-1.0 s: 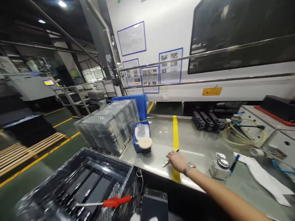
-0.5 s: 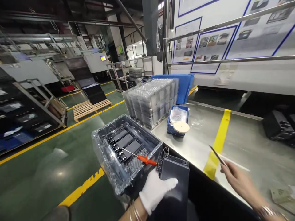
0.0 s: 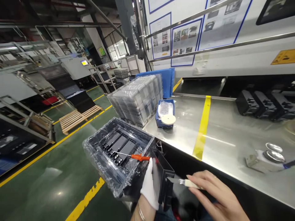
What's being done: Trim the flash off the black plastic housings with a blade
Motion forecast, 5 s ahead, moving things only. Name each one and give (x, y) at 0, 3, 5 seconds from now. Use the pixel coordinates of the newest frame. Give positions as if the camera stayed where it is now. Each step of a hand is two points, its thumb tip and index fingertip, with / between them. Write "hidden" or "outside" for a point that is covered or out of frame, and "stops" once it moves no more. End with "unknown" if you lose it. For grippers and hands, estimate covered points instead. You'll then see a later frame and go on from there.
white-handled trimming blade: (185, 182) (196, 192) (176, 180)
black plastic housing: (163, 180) (180, 212) (162, 193)
left hand: (156, 157)/(170, 165) (166, 175)/(175, 177) (135, 182)/(155, 180)
right hand: (194, 186)/(187, 180) (189, 195)/(183, 194) (184, 187)/(174, 178)

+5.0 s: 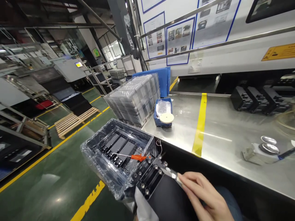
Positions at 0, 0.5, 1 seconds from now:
white-handled trimming blade: (177, 178) (176, 174) (181, 173)
right hand: (185, 185)/(175, 176) (185, 181)/(175, 173) (191, 180)/(180, 173)

